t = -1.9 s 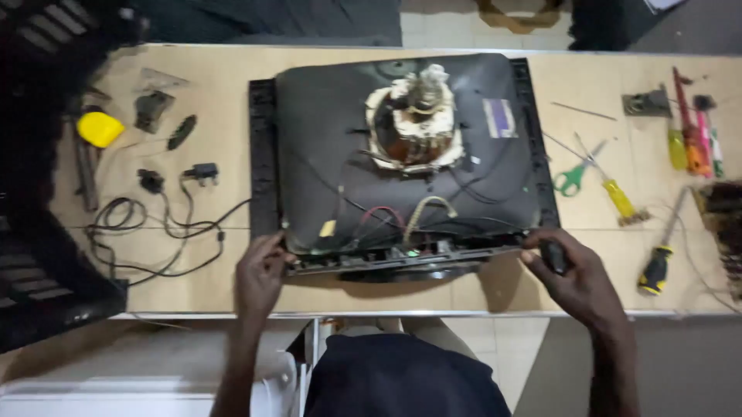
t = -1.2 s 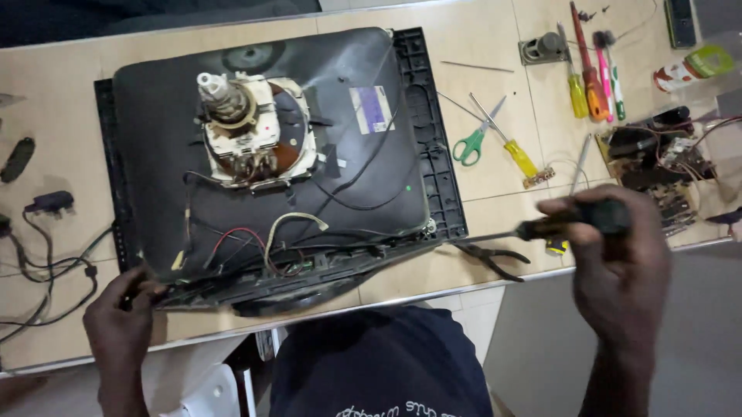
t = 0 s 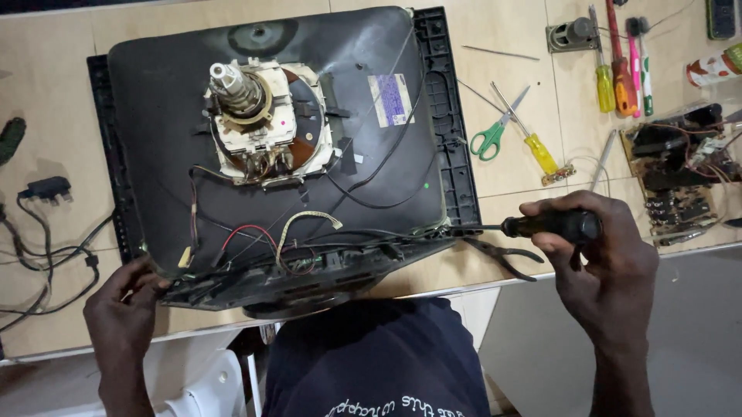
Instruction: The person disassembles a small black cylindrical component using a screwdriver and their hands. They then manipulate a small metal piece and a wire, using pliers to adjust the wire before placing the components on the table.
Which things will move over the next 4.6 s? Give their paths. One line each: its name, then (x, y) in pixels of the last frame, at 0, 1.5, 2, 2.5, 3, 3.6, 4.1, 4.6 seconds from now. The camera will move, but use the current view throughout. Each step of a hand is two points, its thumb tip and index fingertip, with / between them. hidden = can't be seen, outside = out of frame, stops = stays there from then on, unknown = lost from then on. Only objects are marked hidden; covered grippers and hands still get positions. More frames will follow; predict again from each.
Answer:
black-handled screwdriver: (531, 226) (495, 241) (479, 238) (501, 230) (502, 214) (511, 223) (504, 232) (507, 223)
left hand: (160, 285)/(151, 256) (161, 288)/(152, 261) (129, 297)/(159, 278) (486, 241)/(516, 194) (487, 233)/(505, 220) (509, 234)/(524, 213) (510, 261)/(500, 228) (493, 239)/(502, 190)
right hand: (541, 227)/(560, 205) (551, 263)/(519, 270) (532, 270)/(512, 263) (574, 250)/(521, 288) (561, 230)/(492, 238) (589, 241)/(509, 191) (564, 247)/(516, 211) (515, 287)/(508, 213)

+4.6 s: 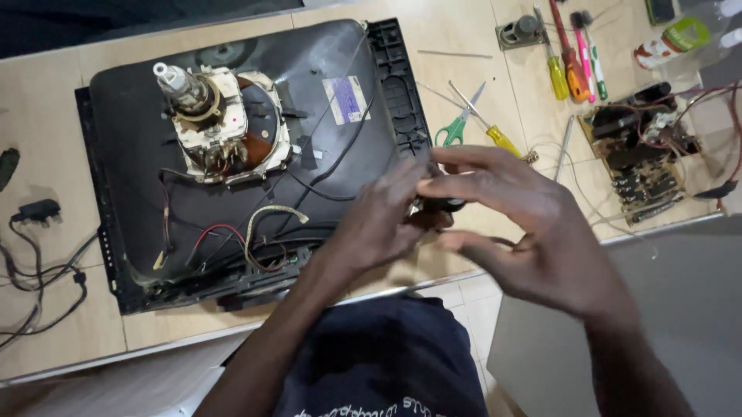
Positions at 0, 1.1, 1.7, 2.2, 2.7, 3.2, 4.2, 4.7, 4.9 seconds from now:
black-handled screwdriver: (441, 202) (450, 203) (451, 199) (431, 194) (367, 174) (334, 184) (329, 192) (324, 195) (321, 194)
screw with black washer: hidden hidden hidden hidden (408, 217) (411, 213) (427, 206) (490, 187) (489, 190)
left hand: (442, 224)/(445, 177) (453, 219)/(442, 190) (457, 237)/(455, 189) (461, 225)/(417, 194) (420, 195)/(368, 174) (388, 200)/(332, 179) (378, 204)/(323, 159) (369, 212)/(334, 194) (370, 213)/(337, 195)
right hand: (435, 251)/(423, 185) (447, 228)/(440, 171) (436, 224)/(448, 174) (471, 190)/(459, 166) (412, 222)/(411, 211) (422, 226)/(412, 217) (435, 204)/(432, 202) (493, 180)/(493, 176) (496, 186)/(502, 180)

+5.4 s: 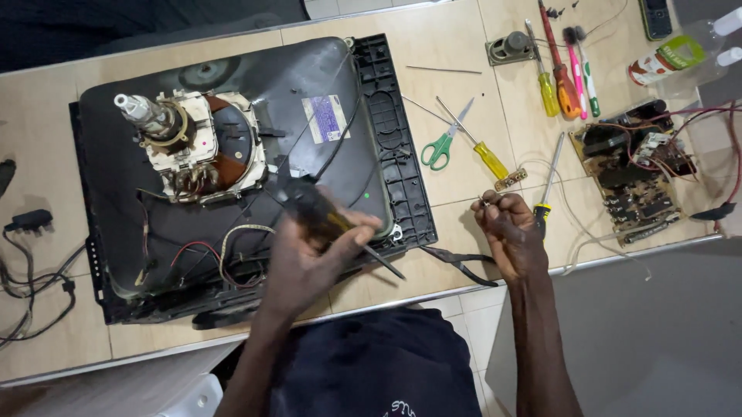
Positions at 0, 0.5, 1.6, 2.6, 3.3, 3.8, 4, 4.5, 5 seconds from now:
black-handled screwdriver: (326, 220) (467, 229) (405, 215) outside outside outside outside outside outside
screw with black washer: (482, 203) (501, 232) (472, 220) (464, 207) stops
left hand: (375, 236)/(364, 220) (495, 245)/(484, 221) (422, 233)/(429, 211) outside (345, 16)/(357, 22) (342, 19)/(358, 18) (353, 5)/outside outside outside
right hand: (490, 210)/(501, 206) (491, 236)/(506, 222) (468, 221)/(472, 214) unknown

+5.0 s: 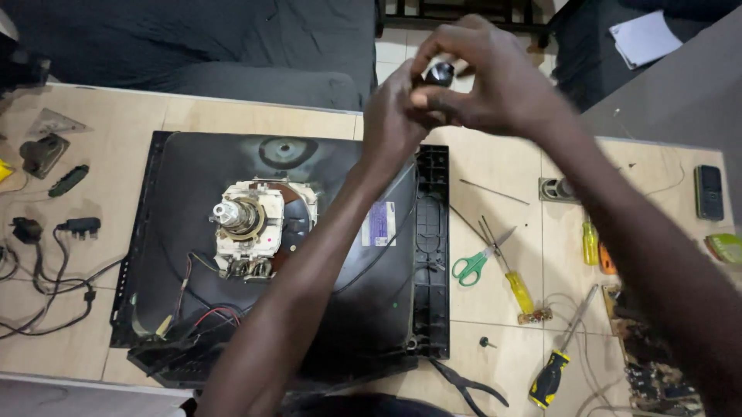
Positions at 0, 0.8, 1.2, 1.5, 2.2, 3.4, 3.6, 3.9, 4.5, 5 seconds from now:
black-handled screwdriver: (434, 79) (430, 86) (443, 80) (442, 83) (432, 85) (432, 85) (442, 81) (455, 73) (450, 88) (460, 78)
left hand: (452, 102)/(436, 71) (443, 103)/(443, 78) (449, 106)/(442, 88) (441, 103)/(455, 84) (451, 103)/(448, 86) (461, 101)/(454, 77) (459, 105)/(459, 78) (460, 102)/(461, 76) (469, 104)/(461, 97) (441, 112)/(451, 105)
right hand: (418, 103)/(417, 77) (454, 81)/(424, 69) (443, 78)/(441, 59) (434, 78)/(448, 61) (429, 85)/(436, 62) (453, 72)/(455, 47) (436, 75)/(447, 65) (440, 70)/(468, 55) (449, 89)/(434, 48) (439, 64)/(457, 47)

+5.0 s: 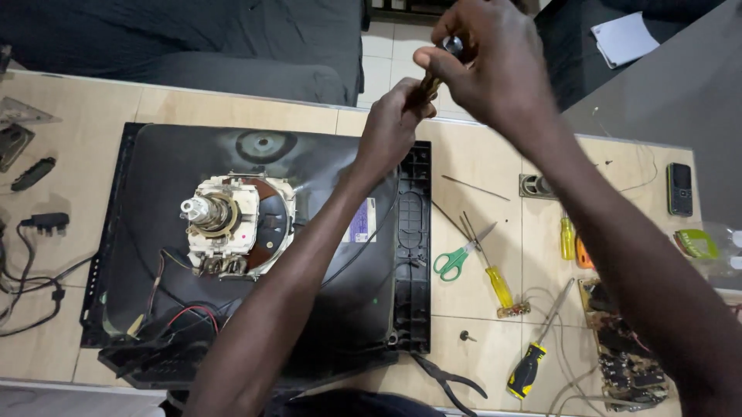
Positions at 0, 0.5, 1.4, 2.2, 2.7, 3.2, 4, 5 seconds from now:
black-handled screwdriver: (437, 70) (428, 72) (434, 71) (404, 64) (410, 72) (398, 65) (432, 305) (340, 372)
screw with black washer: hidden hidden hidden hidden hidden (421, 146) (479, 346) (501, 372)
left hand: (420, 104)/(431, 97) (427, 110)/(404, 113) (434, 101)/(419, 87) (433, 77)/(415, 67) (438, 83)/(414, 90) (420, 84)/(411, 87) (477, 361)/(466, 335) outside/(372, 400)
right hand: (415, 55)/(433, 37) (405, 67)/(414, 44) (442, 79)/(415, 29) (432, 145)/(423, 120) (424, 157)/(410, 150) (428, 151)/(424, 148) (488, 356)/(495, 340) (498, 381)/(502, 372)

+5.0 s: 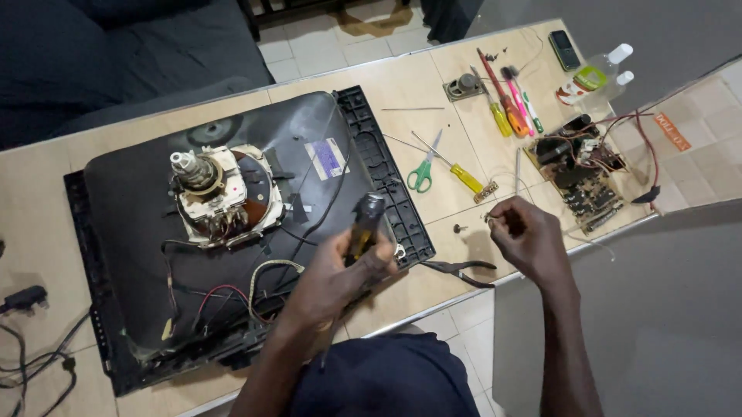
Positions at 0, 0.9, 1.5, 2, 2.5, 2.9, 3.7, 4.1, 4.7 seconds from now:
black-handled screwdriver: (361, 236) (333, 267) (339, 264) (338, 266) (318, 277) (340, 301) outside outside outside
screw with black washer: (488, 217) (463, 232) (472, 228) (480, 224) (474, 222) hidden hidden hidden hidden
left hand: (401, 249)/(395, 253) (361, 273)/(363, 277) (367, 270)/(369, 276) (365, 274)/(367, 280) (343, 285)/(349, 282) (330, 314)/(317, 290) (7, 207)/outside (69, 175)/(71, 161) (72, 174)/(78, 161)
right hand: (489, 227)/(489, 219) (465, 231)/(467, 234) (458, 225)/(466, 233) (485, 230)/(480, 220) (499, 231)/(498, 214) (369, 297)/(355, 257) outside outside outside

